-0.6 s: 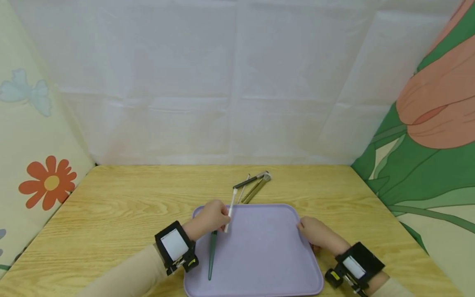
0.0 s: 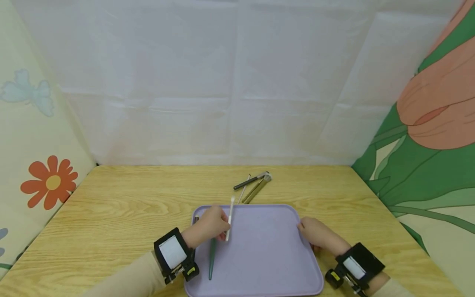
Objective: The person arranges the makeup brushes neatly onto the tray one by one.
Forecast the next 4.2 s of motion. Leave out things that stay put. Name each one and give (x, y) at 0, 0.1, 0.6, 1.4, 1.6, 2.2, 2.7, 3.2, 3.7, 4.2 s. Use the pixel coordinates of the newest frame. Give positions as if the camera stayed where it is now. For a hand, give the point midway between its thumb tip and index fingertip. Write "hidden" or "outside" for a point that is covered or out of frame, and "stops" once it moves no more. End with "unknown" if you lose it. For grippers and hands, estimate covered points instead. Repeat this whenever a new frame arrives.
small white makeup brush: (230, 219) (230, 221) (230, 229) (230, 237) stops
left hand: (238, 230) (238, 232) (238, 239) (241, 245) (241, 245) (238, 247) (238, 246) (227, 230) (204, 231) (199, 240)

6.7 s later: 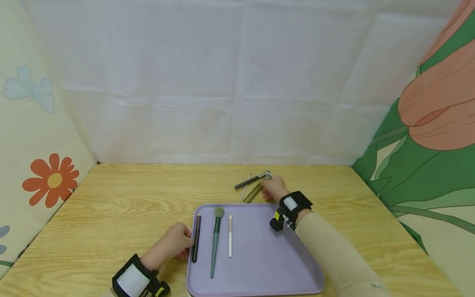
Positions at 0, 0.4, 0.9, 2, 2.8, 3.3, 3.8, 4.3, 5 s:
large olive-gold makeup brush: (258, 189) (259, 189) (261, 188) (277, 179) (276, 189) (273, 196) (270, 203) (266, 213) (263, 218)
right hand: (271, 186) (270, 186) (273, 185) (287, 174) (285, 179) (281, 184) (277, 193) (273, 203) (270, 209)

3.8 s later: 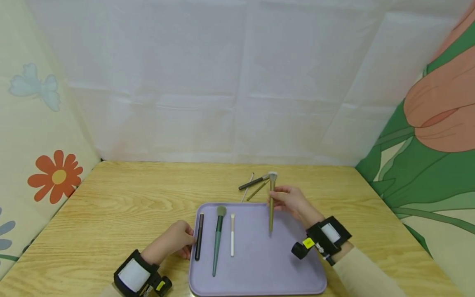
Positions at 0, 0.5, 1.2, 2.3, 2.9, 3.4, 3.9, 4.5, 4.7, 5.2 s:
large olive-gold makeup brush: (272, 203) (268, 213) (265, 218) (259, 230) (256, 237) (254, 238) stops
right hand: (279, 193) (275, 203) (271, 209) (267, 222) (263, 230) (259, 231) (258, 233) (270, 207) (272, 199) (274, 190)

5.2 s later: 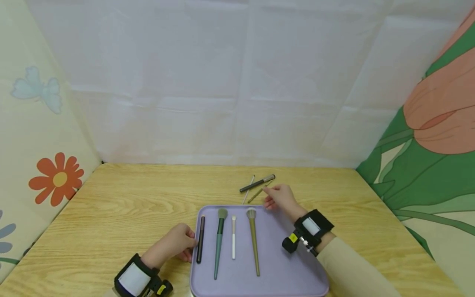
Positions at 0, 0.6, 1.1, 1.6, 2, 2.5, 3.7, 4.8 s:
black makeup brush with silver ferrule: (258, 183) (258, 183) (258, 183) (257, 184) (257, 185) (261, 187) (267, 184) (265, 195)
right hand: (275, 192) (274, 187) (271, 186) (268, 183) (267, 185) (271, 187) (275, 184) (273, 191)

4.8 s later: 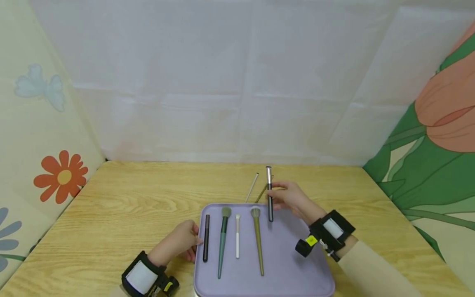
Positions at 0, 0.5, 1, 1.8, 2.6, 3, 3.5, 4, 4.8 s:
black makeup brush with silver ferrule: (269, 194) (272, 208) (274, 217) (276, 222) (278, 233) (277, 236) stops
right hand: (278, 190) (279, 203) (281, 213) (283, 217) (284, 231) (283, 233) (280, 232) (281, 231) (287, 216)

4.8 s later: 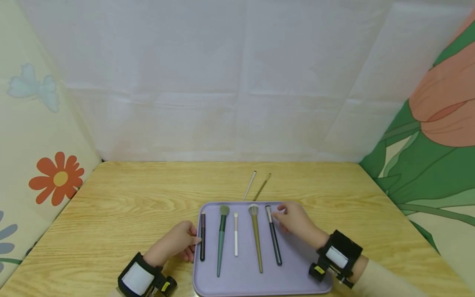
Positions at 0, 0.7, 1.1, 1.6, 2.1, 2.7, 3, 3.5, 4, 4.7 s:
thin olive-gold makeup brush: (262, 187) (262, 187) (262, 187) (262, 187) (262, 187) (262, 187) (263, 188) (265, 186) (269, 181) (269, 180)
right hand: (286, 214) (286, 205) (284, 199) (281, 192) (277, 188) (275, 190) (276, 189) (277, 189) (278, 184) (278, 182)

